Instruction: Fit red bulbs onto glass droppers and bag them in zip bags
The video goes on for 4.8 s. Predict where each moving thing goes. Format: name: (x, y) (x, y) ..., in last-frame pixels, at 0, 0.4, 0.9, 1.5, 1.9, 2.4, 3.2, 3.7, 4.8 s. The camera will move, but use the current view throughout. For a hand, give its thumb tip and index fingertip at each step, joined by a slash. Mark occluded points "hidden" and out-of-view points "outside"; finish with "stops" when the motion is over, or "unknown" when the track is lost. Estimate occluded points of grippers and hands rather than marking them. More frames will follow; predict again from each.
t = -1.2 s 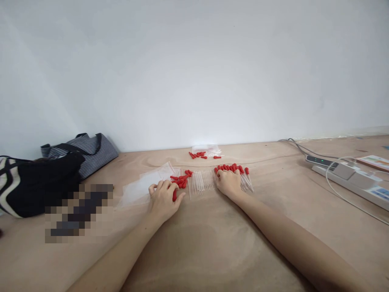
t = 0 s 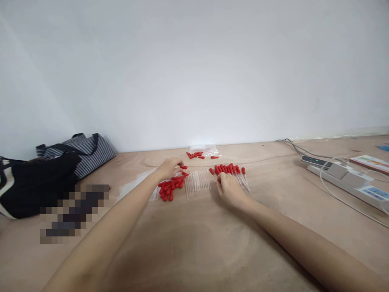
red rubber bulb: (184, 167) (193, 198) (193, 203) (194, 203) (192, 202) (196, 203) (197, 204) (197, 204) (196, 197)
glass dropper tube: hidden (214, 189) (206, 198) (204, 202) (204, 201) (204, 203) (205, 206) (205, 204) (206, 198)
left hand: (183, 172)/(184, 171) (195, 204)/(197, 199) (196, 209)/(190, 208) (196, 207)/(190, 205) (196, 206)/(194, 199) (196, 205)/(200, 202) (202, 207)/(206, 204) (197, 203)/(201, 202) (199, 207)/(198, 192)
right hand: (218, 181)/(219, 183) (224, 194)/(216, 192) (214, 201)/(207, 200) (213, 205)/(206, 204) (213, 205)/(206, 204) (212, 205)/(205, 206) (211, 207)/(208, 212) (212, 205)/(208, 205) (213, 198)/(212, 200)

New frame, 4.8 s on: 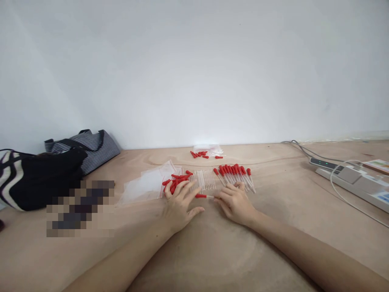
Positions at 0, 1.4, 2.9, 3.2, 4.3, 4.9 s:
red rubber bulb: (201, 196) (214, 170) stops
glass dropper tube: (210, 197) hidden hidden hidden (219, 180) (219, 180)
red rubber bulb: hidden hidden (196, 196) (198, 206) (194, 205) (199, 202)
left hand: (204, 206)/(202, 191) (180, 185)/(187, 181) (193, 199)/(195, 198) (196, 211)/(202, 204) (197, 205)/(200, 201) (200, 205)/(202, 205)
right hand: (217, 197)/(216, 199) (215, 176)/(218, 181) (217, 174)/(219, 178) (215, 177)/(215, 177) (222, 204)/(220, 199) (220, 202)/(218, 206)

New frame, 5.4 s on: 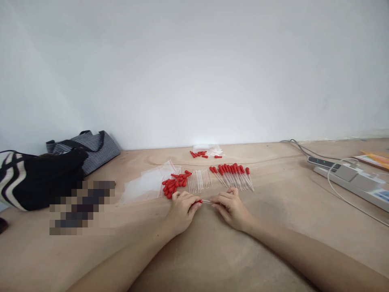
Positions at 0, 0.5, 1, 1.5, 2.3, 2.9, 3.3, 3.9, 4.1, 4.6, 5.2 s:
red rubber bulb: (199, 201) (201, 206) (200, 209) (196, 205) (213, 171) stops
glass dropper tube: (208, 202) (208, 206) (207, 209) (206, 204) (217, 180) hidden hidden (219, 179) stops
glass dropper tube: hidden hidden hidden hidden hidden hidden hidden (215, 201) (213, 199) (211, 197) (206, 200)
left hand: (200, 204)/(203, 205) (202, 207)/(203, 210) (205, 209)/(205, 212) (202, 206)/(200, 206) (184, 192)/(181, 183) (186, 176)/(186, 175) (191, 172)/(190, 173) (197, 206)/(199, 205) (196, 205)/(200, 202) (197, 201)/(203, 201) (198, 200)/(201, 200)
right hand: (216, 205)/(210, 205) (220, 205)/(211, 209) (215, 206)/(211, 212) (214, 205)/(210, 205) (216, 181)/(215, 181) (213, 177)/(215, 179) (212, 175)/(214, 179) (223, 201)/(225, 201) (218, 202)/(214, 197) (218, 198)/(216, 199) (212, 204)/(208, 204)

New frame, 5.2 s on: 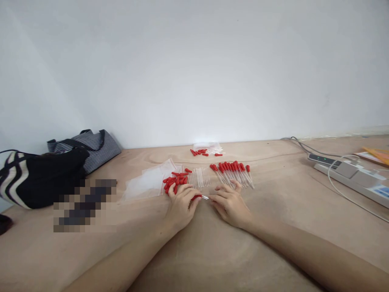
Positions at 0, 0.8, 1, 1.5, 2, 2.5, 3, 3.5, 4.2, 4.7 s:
red rubber bulb: (198, 196) (200, 201) (200, 202) (199, 199) (199, 200) (205, 177) (211, 167) stops
glass dropper tube: (206, 197) (207, 201) (207, 202) (208, 198) (208, 199) (214, 183) hidden hidden (218, 180) (218, 180)
red rubber bulb: (188, 170) (188, 170) (188, 170) (188, 170) (188, 170) (188, 170) (188, 170) (191, 163) (196, 199) (199, 200)
left hand: (199, 197)/(202, 197) (203, 201)/(206, 205) (204, 201)/(206, 206) (204, 200)/(204, 199) (203, 200)/(204, 201) (193, 192)/(192, 177) (185, 168)/(188, 170) (190, 167)/(192, 167) (196, 202)/(198, 202) (199, 201)/(203, 200)
right hand: (213, 201)/(208, 201) (217, 201)/(210, 203) (215, 201)/(211, 204) (213, 197)/(209, 200) (211, 199)/(208, 201) (217, 186)/(214, 185) (214, 177)/(213, 178) (209, 176)/(212, 176) (227, 198)/(231, 204) (221, 198)/(219, 200)

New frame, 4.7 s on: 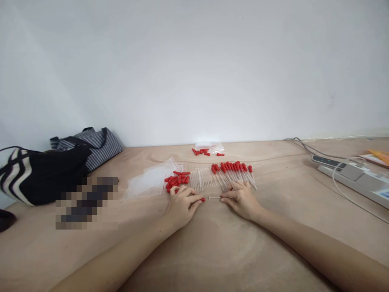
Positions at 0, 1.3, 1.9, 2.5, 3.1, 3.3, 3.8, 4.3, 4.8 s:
red rubber bulb: (201, 200) (204, 199) (205, 201) (202, 200) (212, 174) (214, 169) stops
glass dropper tube: (215, 198) (210, 200) (211, 200) (210, 200) (221, 183) (221, 179) stops
left hand: (201, 200)/(204, 199) (201, 197)/(208, 198) (206, 200)/(209, 201) (208, 202)/(207, 197) (199, 194)/(198, 179) (193, 189)/(191, 176) (185, 184)/(186, 181) (186, 182)/(188, 183) (196, 195)/(199, 195)
right hand: (223, 198)/(221, 200) (216, 202)/(212, 202) (217, 200)/(214, 204) (216, 198)/(216, 208) (224, 186)/(222, 187) (225, 176)/(225, 175) (221, 173)/(223, 177) (215, 175)/(215, 175) (218, 179)/(218, 180)

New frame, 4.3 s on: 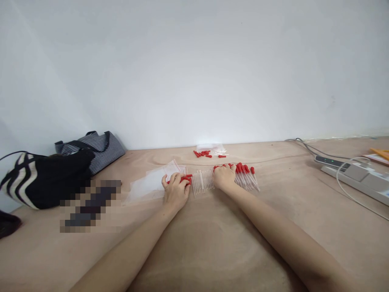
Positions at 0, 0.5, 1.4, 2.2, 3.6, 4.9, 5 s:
red rubber bulb: hidden (204, 195) (208, 199) (208, 198) (208, 204) (215, 169) (213, 169)
glass dropper tube: hidden hidden (221, 205) (220, 197) (213, 203) hidden hidden
left hand: (188, 184)/(190, 185) (199, 197)/(202, 197) (206, 200)/(210, 199) (207, 197)/(211, 197) (211, 202)/(213, 207) (193, 195)/(190, 181) (193, 195)/(188, 185)
right hand: (218, 177)/(217, 176) (221, 181)/(221, 182) (226, 198)/(226, 201) (225, 198)/(224, 201) (218, 203)/(217, 208) (217, 175)/(217, 175) (216, 175)/(215, 175)

